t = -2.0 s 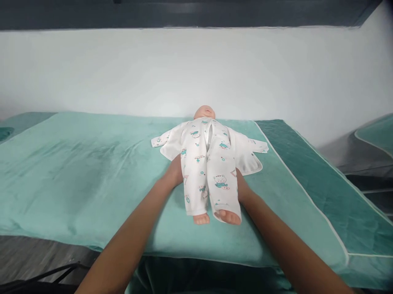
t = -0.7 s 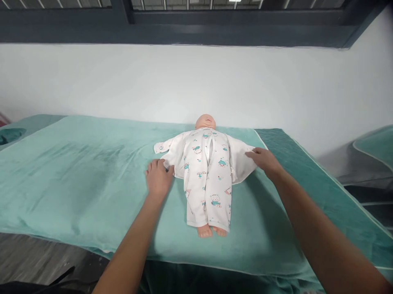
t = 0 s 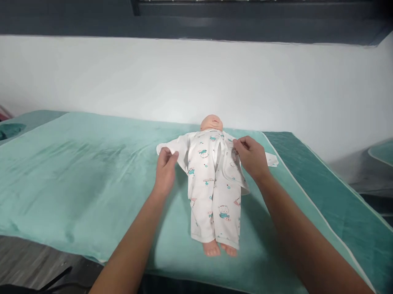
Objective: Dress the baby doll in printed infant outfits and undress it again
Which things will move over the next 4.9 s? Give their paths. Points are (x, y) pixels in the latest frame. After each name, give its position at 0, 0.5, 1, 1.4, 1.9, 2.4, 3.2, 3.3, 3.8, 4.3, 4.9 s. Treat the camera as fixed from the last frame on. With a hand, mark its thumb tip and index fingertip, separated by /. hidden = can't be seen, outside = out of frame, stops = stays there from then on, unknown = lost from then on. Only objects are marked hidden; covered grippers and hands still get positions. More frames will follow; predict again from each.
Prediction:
left hand: (177, 155)/(179, 157) (194, 141)/(199, 142) (211, 125)/(214, 128) (213, 125)/(213, 127) (215, 127)/(215, 128) (219, 129)/(215, 129) (214, 129)/(219, 130) (213, 129)/(219, 129) (210, 130)/(219, 130) (210, 128)/(215, 128) (212, 134)/(212, 137)
right hand: (234, 140)/(235, 147) (219, 133)/(224, 139) (222, 129)/(221, 133) (220, 128)/(219, 130) (219, 128)/(217, 128) (215, 135)/(216, 131) (221, 132)/(217, 133) (221, 132)/(217, 134) (224, 132)/(217, 133) (222, 134)/(213, 132) (221, 138)/(222, 142)

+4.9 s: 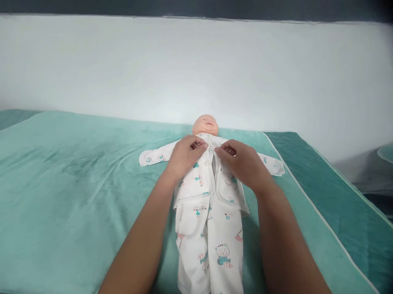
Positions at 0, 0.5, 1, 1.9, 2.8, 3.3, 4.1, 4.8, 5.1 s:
left hand: (207, 145)/(207, 147) (210, 147)/(208, 150) (211, 144)/(209, 149) (216, 145)/(212, 148) (213, 153)/(211, 148) (212, 153)/(210, 148) (210, 171)/(209, 175) (214, 167)/(211, 168) (216, 168)/(209, 168)
right hand: (217, 150)/(219, 154) (219, 150)/(220, 155) (220, 146)/(219, 150) (214, 147)/(213, 147) (211, 158)/(210, 154) (208, 160)/(210, 149) (215, 169)/(224, 178) (214, 160)/(217, 174) (214, 159)/(217, 175)

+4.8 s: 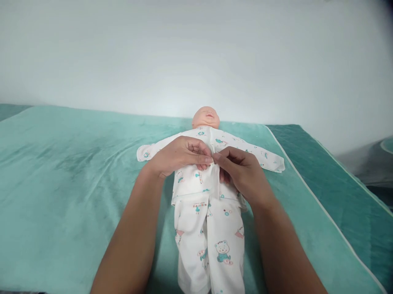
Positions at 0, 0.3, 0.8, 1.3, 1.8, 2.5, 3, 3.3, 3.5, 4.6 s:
left hand: (215, 162)/(211, 163) (216, 163)/(209, 162) (214, 164)/(209, 166) (206, 167)/(209, 167) (206, 168)/(210, 161) (211, 171)/(210, 169) (210, 169)/(210, 172) (213, 155)/(212, 160) (206, 139)/(205, 141) (208, 138)/(214, 130)
right hand: (214, 154)/(218, 169) (214, 153)/(218, 170) (216, 151)/(219, 165) (216, 151)/(218, 164) (216, 151)/(219, 164) (217, 152)/(221, 165) (216, 151)/(220, 165) (227, 147)/(226, 161) (233, 143)/(234, 156) (214, 137)/(208, 134)

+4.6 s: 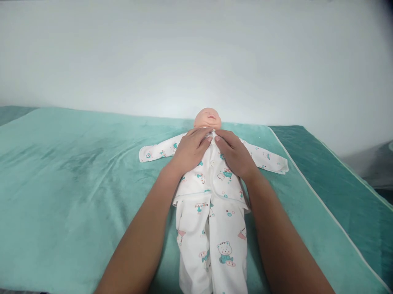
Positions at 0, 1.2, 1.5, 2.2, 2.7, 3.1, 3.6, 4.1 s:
left hand: (210, 138)/(216, 131) (149, 159)/(143, 149) (147, 160)/(140, 149) (141, 156)/(137, 150) (137, 161)/(130, 152) (140, 158)/(136, 151) (138, 158)/(136, 150) (137, 158)/(135, 150)
right hand: (216, 137)/(210, 134) (276, 164)/(281, 160) (279, 164)/(282, 160) (283, 164)/(282, 155) (283, 165)/(281, 155) (286, 164)/(288, 156) (253, 183)/(252, 175) (233, 206)/(235, 205)

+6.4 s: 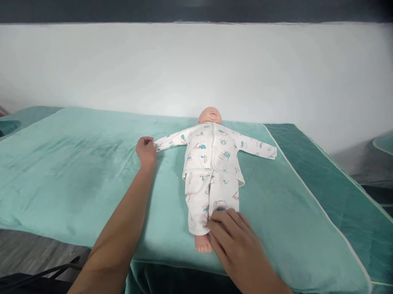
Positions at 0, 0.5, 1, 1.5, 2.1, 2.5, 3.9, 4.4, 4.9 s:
right hand: (215, 233)/(207, 233) (218, 245)/(209, 246) (233, 248)/(232, 243) (225, 241)/(221, 227) (226, 245)/(217, 240) (243, 197)/(244, 184) (278, 151)/(279, 146) (276, 150)/(278, 147) (274, 151)/(277, 147)

